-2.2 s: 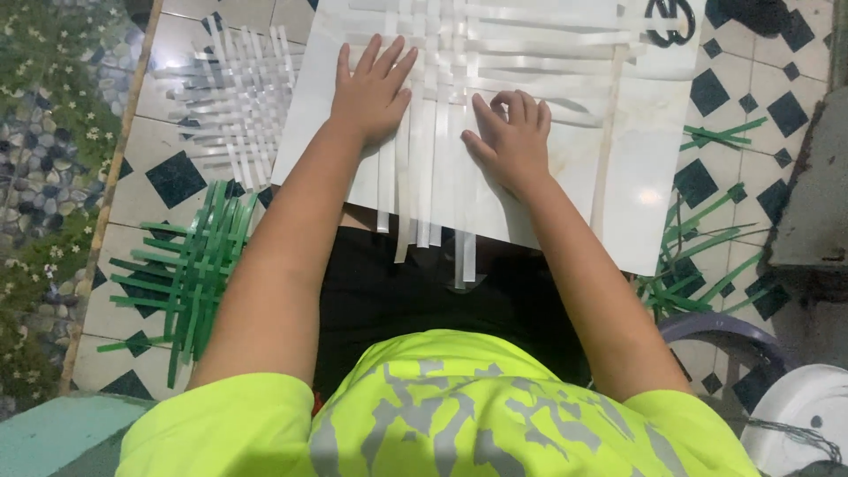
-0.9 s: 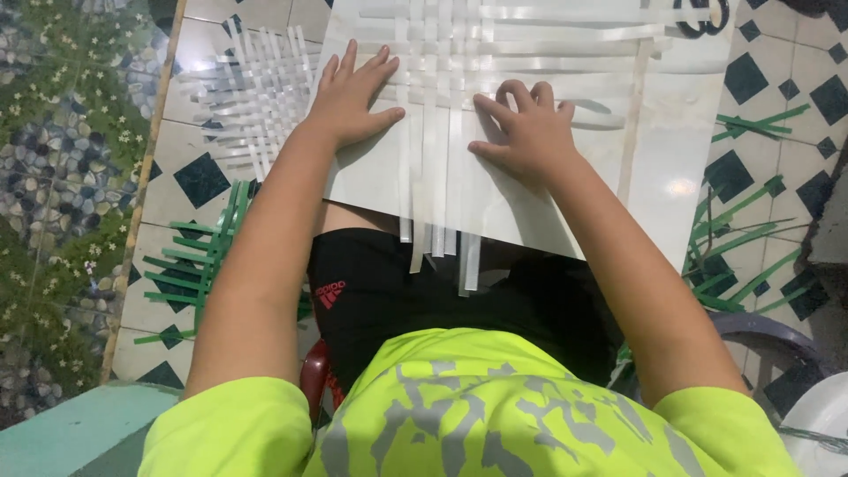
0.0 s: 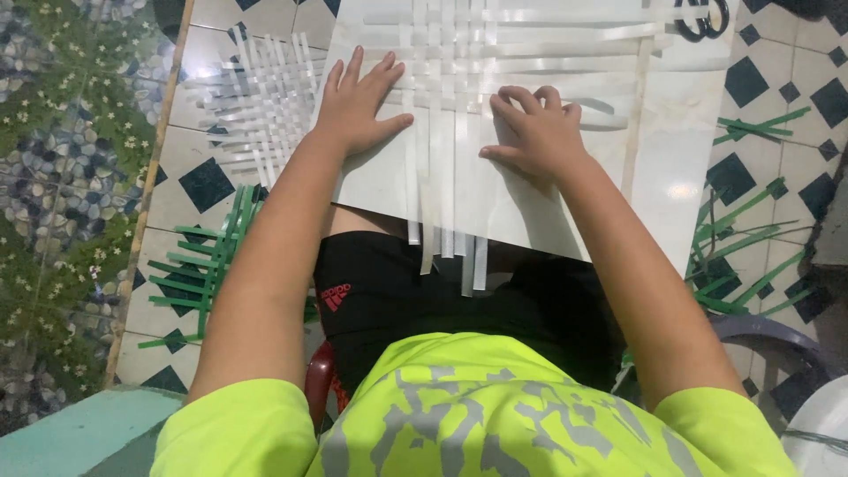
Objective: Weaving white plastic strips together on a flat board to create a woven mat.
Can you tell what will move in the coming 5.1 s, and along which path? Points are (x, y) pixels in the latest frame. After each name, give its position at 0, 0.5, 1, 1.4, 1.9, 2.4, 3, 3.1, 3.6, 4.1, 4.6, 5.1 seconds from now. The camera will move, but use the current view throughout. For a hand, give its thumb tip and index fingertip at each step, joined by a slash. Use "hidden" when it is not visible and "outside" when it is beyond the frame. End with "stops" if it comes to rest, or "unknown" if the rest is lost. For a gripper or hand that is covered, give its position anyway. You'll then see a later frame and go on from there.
left hand: (411, 117)/(401, 66) (411, 117)/(401, 66) (398, 98)/(404, 67) (396, 95)/(404, 68) (395, 89)/(401, 68) (396, 87)/(403, 66) (385, 87)/(398, 70) (384, 86)/(397, 76) (386, 86)/(393, 81) (381, 92)/(392, 46) (389, 103)/(392, 48) (409, 102)/(399, 63)
right hand: (481, 154)/(492, 104) (481, 147)/(489, 96) (508, 125)/(506, 83) (516, 111)/(506, 74) (515, 111)/(510, 72) (516, 105)/(510, 74) (516, 87)/(511, 70) (515, 84)/(514, 67) (512, 80)/(513, 75) (513, 92)/(508, 75) (514, 101)/(508, 78) (490, 138)/(485, 104)

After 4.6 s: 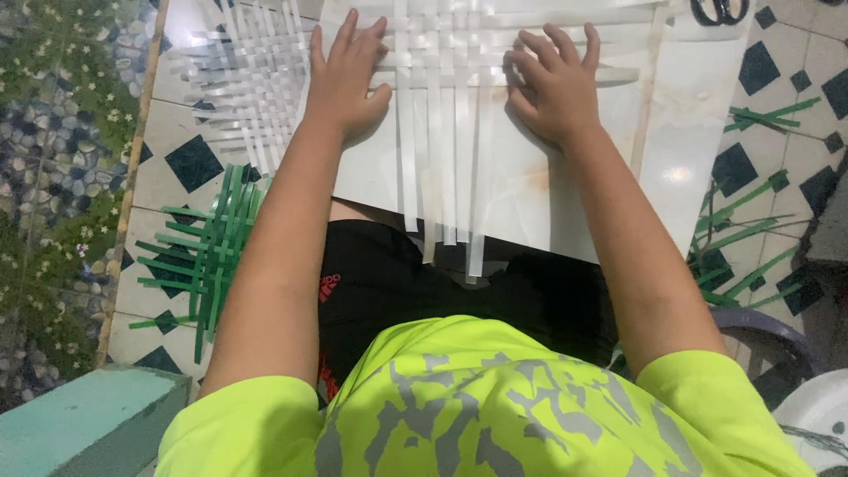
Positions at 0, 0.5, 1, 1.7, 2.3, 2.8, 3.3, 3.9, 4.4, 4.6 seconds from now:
long cream-white plastic strip: (641, 125) (641, 125) (641, 125) (641, 125) (641, 125) (641, 125) (644, 118) (735, 133) (636, 149) (611, 153)
partly woven white strip mat: (444, 42) (446, 45) (444, 46) (448, 51) (448, 55) (449, 55) (458, 56) (452, 63) stops
left hand: (383, 88)/(386, 26) (404, 88)/(394, 43) (405, 89)/(397, 43) (405, 88)/(396, 43) (406, 88)/(397, 43) (390, 70)/(394, 37) (452, 88)/(418, 40) (489, 153)/(468, 97) (485, 148)/(466, 96) (481, 147)/(465, 96)
right hand: (516, 88)/(511, 63) (489, 128)/(486, 91) (487, 133)/(481, 101) (482, 145)/(485, 105) (484, 145)/(485, 105) (492, 134)/(493, 100) (627, 163)/(659, 140) (711, 213)/(709, 204) (682, 210)/(670, 191) (647, 199)/(643, 189)

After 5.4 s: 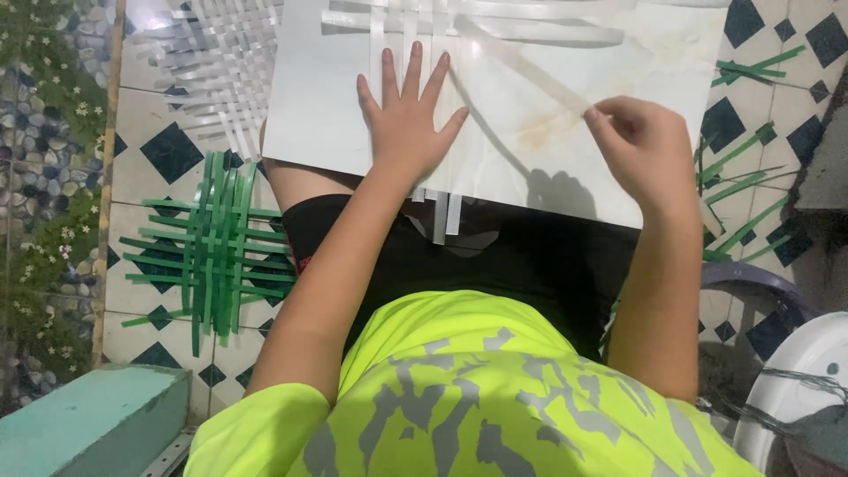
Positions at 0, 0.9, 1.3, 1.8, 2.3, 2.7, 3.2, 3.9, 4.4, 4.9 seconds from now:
long cream-white plastic strip: (576, 103) (590, 57) (581, 108) (585, 124) (596, 124) (594, 109) (590, 133) (586, 137) (583, 118) (581, 101)
left hand: (466, 106)/(444, 53) (465, 106)/(443, 53) (446, 97)/(429, 51) (444, 99)/(427, 56) (442, 100)/(427, 62) (435, 100)/(427, 63) (441, 104)/(430, 66) (430, 102)/(437, 91) (416, 104)/(437, 85) (406, 113)/(435, 102)
right hand: (592, 114)/(589, 118) (604, 47)/(626, 49) (552, 102)/(562, 115) (481, 87)/(480, 80) (450, 90)/(458, 74) (476, 84)/(472, 84) (479, 89)/(478, 96) (463, 88)/(466, 81) (492, 99)/(496, 79) (531, 101)/(513, 86)

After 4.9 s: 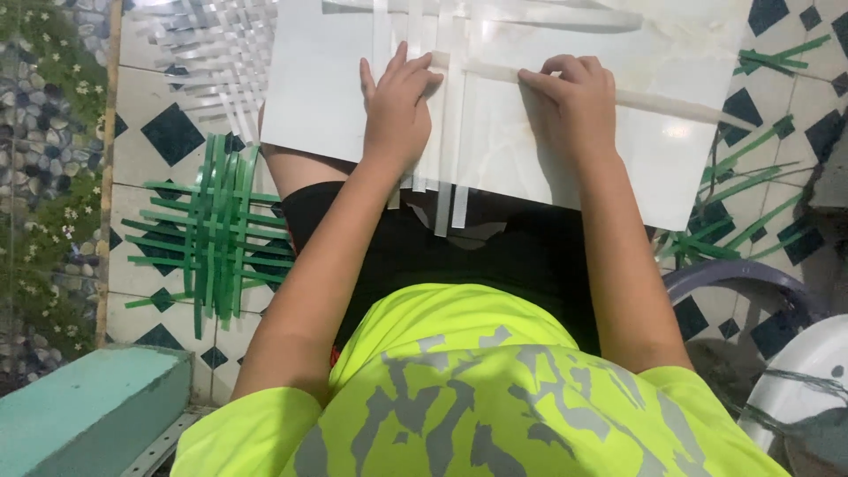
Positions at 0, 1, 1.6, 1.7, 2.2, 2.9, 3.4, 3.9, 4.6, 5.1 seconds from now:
long cream-white plastic strip: (594, 91) (586, 85) (602, 85) (606, 87) (610, 89) (599, 85) (594, 91) (588, 108) (584, 116) (577, 113)
partly woven white strip mat: (429, 13) (428, 5) outside outside outside outside outside outside stops
left hand: (410, 100)/(441, 89) (424, 188)/(434, 155) (342, 115)/(364, 103) (332, 107)/(354, 94) (397, 112)/(415, 98) (424, 111)/(427, 74) (417, 90)/(412, 53) (414, 93)/(412, 54) (413, 87)/(410, 60) (409, 89)/(415, 68)
right hand: (541, 90)/(523, 74) (449, 103)/(438, 62) (455, 106)/(445, 61) (455, 106)/(447, 61) (461, 108)/(455, 66) (500, 81)/(495, 65) (494, 89)/(495, 70) (486, 87)/(487, 77) (476, 97)/(482, 88) (514, 91)/(513, 72)

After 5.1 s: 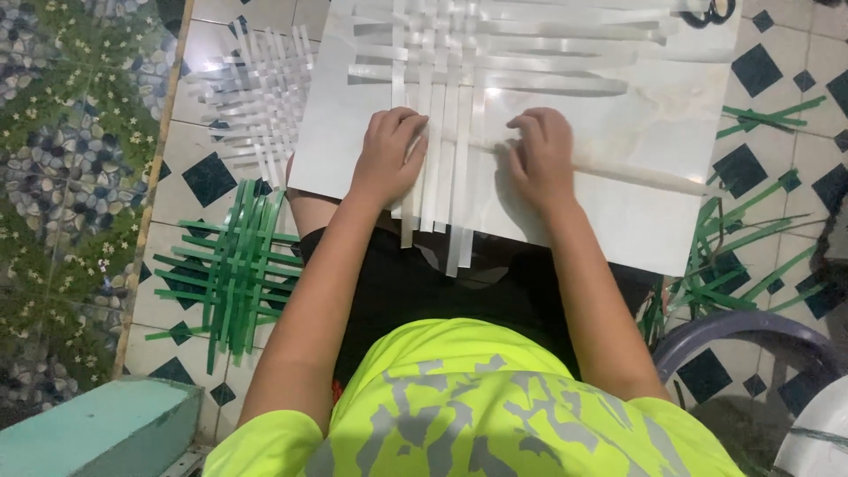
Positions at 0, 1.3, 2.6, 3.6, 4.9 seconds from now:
long cream-white plastic strip: (570, 163) (553, 136) (550, 133) (556, 132) (558, 136)
partly woven white strip mat: (439, 42) (429, 55) (423, 64) stops
left hand: (419, 141)/(425, 124) (382, 137)/(400, 116) (377, 161)/(399, 163) (399, 182)/(418, 160) (396, 134)/(395, 129)
right hand: (513, 144)/(511, 128) (502, 130)/(504, 125) (423, 152)/(427, 124) (424, 153)/(432, 121) (510, 134)/(506, 128)

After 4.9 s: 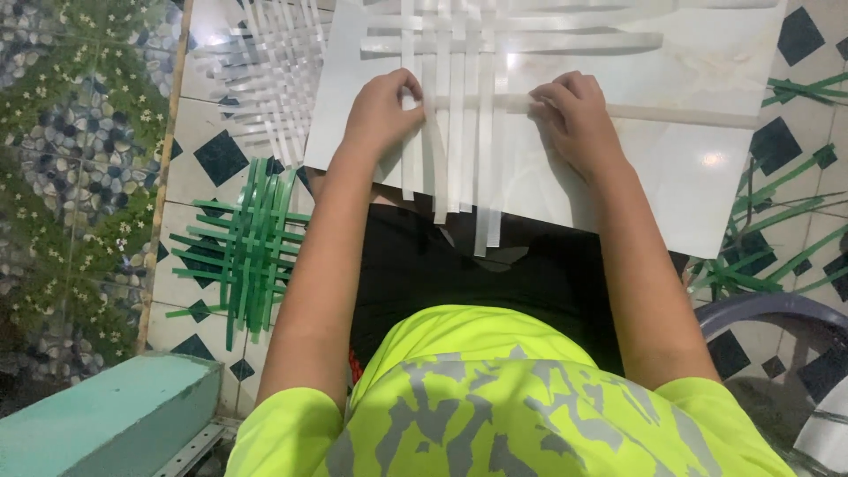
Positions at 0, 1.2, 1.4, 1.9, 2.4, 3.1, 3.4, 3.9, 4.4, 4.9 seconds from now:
long cream-white plastic strip: (592, 110) (595, 105) (592, 107) (584, 107) (576, 107) (570, 108) (568, 106) (558, 97) stops
left hand: (419, 109)/(417, 104) (420, 119)/(412, 110) (424, 113)/(410, 116) (420, 114)/(407, 107) (418, 115)/(400, 75) (413, 114)/(397, 68) (414, 113)/(399, 73) (413, 112)/(402, 73) (402, 109)/(395, 83) (411, 119)/(403, 73)
right hand: (539, 108)/(535, 101) (536, 110)/(532, 105) (540, 109)/(533, 105) (529, 113)/(529, 107) (526, 111)/(524, 106) (524, 114)/(515, 105) (518, 117)/(511, 103) (508, 109)/(517, 103) (532, 110)/(528, 95) (489, 164)/(491, 119)

